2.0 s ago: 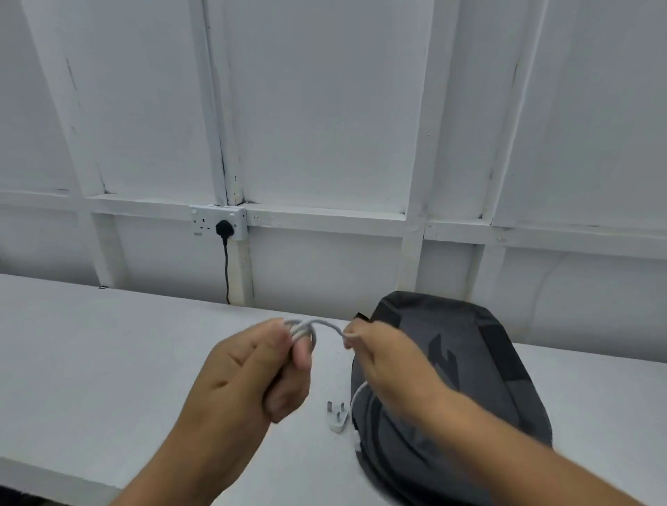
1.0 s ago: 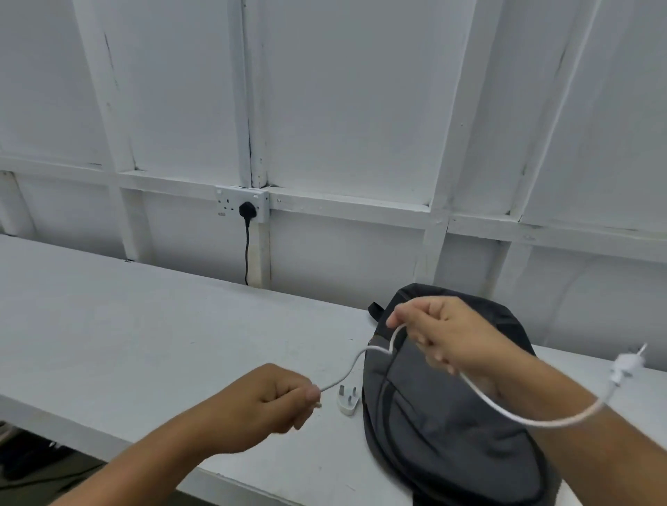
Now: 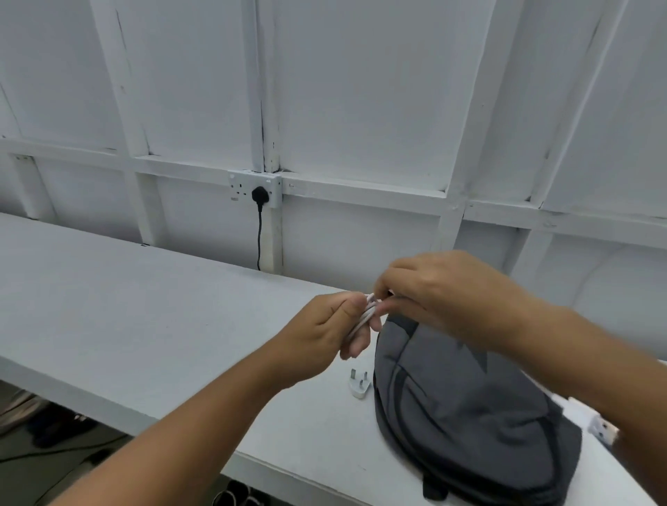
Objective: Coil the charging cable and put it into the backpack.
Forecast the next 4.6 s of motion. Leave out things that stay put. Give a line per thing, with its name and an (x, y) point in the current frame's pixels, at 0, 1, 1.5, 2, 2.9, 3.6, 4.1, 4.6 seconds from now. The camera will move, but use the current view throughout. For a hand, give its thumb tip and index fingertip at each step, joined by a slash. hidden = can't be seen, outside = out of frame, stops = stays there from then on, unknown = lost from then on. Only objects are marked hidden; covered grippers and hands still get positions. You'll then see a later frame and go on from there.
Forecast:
white charging cable: (365, 314) (370, 281) (380, 352) (405, 358) (399, 314) (393, 303) (412, 310) (407, 325)
left hand: (362, 292)/(376, 331) (367, 285)/(366, 312) (370, 300)/(369, 368) (388, 324)/(404, 364) (404, 296)/(386, 310) (394, 275)/(371, 304) (403, 294)/(391, 330) (405, 298)/(382, 325)
right hand: (372, 305)/(383, 301) (348, 322)/(356, 345) (374, 334)/(383, 353) (399, 312)/(405, 341) (427, 288)/(392, 302) (404, 315)/(385, 294) (402, 314)/(410, 286) (388, 339)/(377, 330)

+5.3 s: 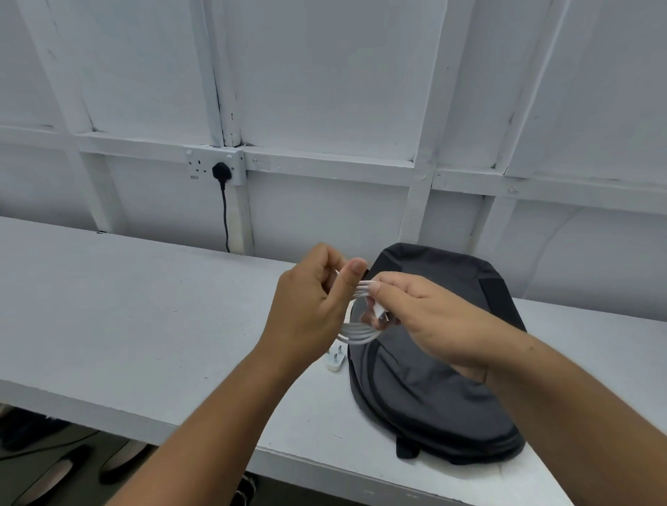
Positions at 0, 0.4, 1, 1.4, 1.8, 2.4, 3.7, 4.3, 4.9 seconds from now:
white charging cable: (359, 313) (378, 294) (377, 281) (384, 320) (374, 320) (282, 341) (287, 353) (364, 375) (434, 387)
white plug adapter: (336, 358) (336, 358) (336, 358) (336, 358) (336, 358) (336, 358) (287, 334) (361, 361) (434, 374)
dark grey backpack: (438, 357) (438, 357) (438, 357) (438, 357) (438, 357) (438, 357) (438, 357) (438, 357) (441, 344)
left hand: (364, 258)/(350, 283) (335, 297)/(346, 294) (369, 282)/(364, 252) (368, 313)/(385, 321) (363, 297)/(386, 298) (269, 325)/(285, 319) (278, 316)/(304, 326) (352, 347)/(366, 352) (429, 360)/(428, 357)
right hand: (367, 279)/(367, 316) (401, 267)/(399, 298) (400, 254)/(392, 290) (403, 302)/(381, 316) (389, 298)/(367, 311) (343, 343)/(330, 326) (287, 350)/(281, 326) (445, 433)/(438, 394) (483, 280)/(470, 289)

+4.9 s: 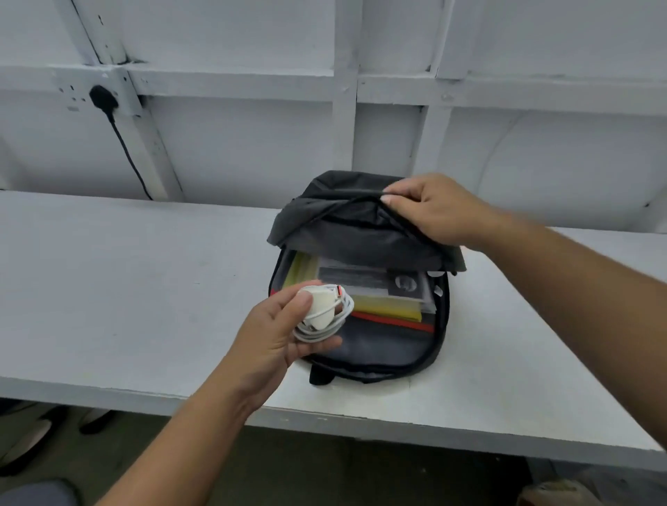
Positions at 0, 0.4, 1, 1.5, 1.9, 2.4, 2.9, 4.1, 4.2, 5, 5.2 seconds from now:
white charging cable: (324, 318) (372, 264) hidden hidden hidden hidden hidden hidden hidden hidden hidden
white plug adapter: (321, 305) (375, 255) hidden hidden hidden hidden hidden hidden hidden hidden hidden
dark grey backpack: (363, 273) (363, 258) (355, 271) (361, 278) (361, 278) (361, 278) (358, 278) (365, 273) (369, 273) (319, 253) (326, 268)
left hand: (313, 292)/(324, 288) (377, 236)/(373, 242) (379, 244)/(394, 241) (268, 338)/(282, 327) (253, 297)/(264, 298) (282, 244)/(291, 243) (268, 252)/(272, 255) (224, 308)/(232, 312) (223, 307)/(230, 310) (329, 329)/(329, 336) (325, 339)/(329, 357)
right hand: (382, 199)/(374, 211) (392, 130)/(391, 157) (380, 239)/(372, 245) (368, 356)/(352, 343) (347, 350)/(331, 337) (387, 279)/(356, 222) (376, 279)/(363, 223) (411, 319)/(403, 261) (457, 335)/(424, 277) (356, 319)/(345, 262) (351, 337)/(355, 284)

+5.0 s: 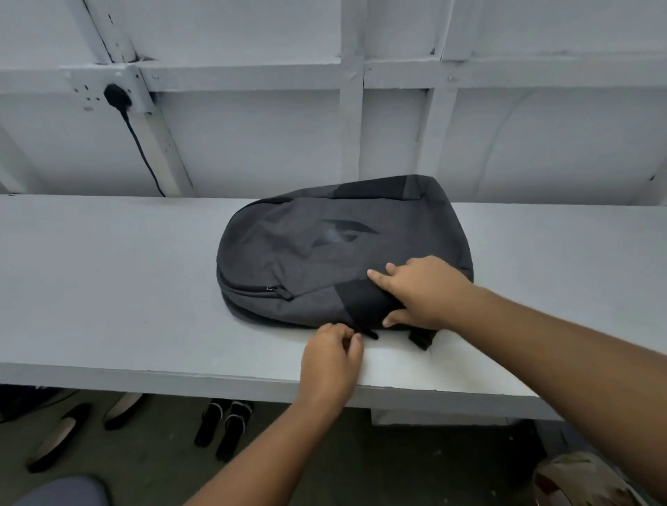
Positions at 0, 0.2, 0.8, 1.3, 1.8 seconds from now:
dark grey backpack: (344, 254) (352, 268) (375, 324) (374, 307) (383, 144)
left hand: (358, 326)/(358, 333) (356, 336)/(361, 353) (301, 307)/(296, 314) (306, 285)/(287, 280) (327, 196)/(313, 179)
right hand: (384, 315)/(368, 262) (381, 332)/(379, 282) (387, 243)/(395, 258) (445, 288)/(446, 305) (438, 189)/(447, 179)

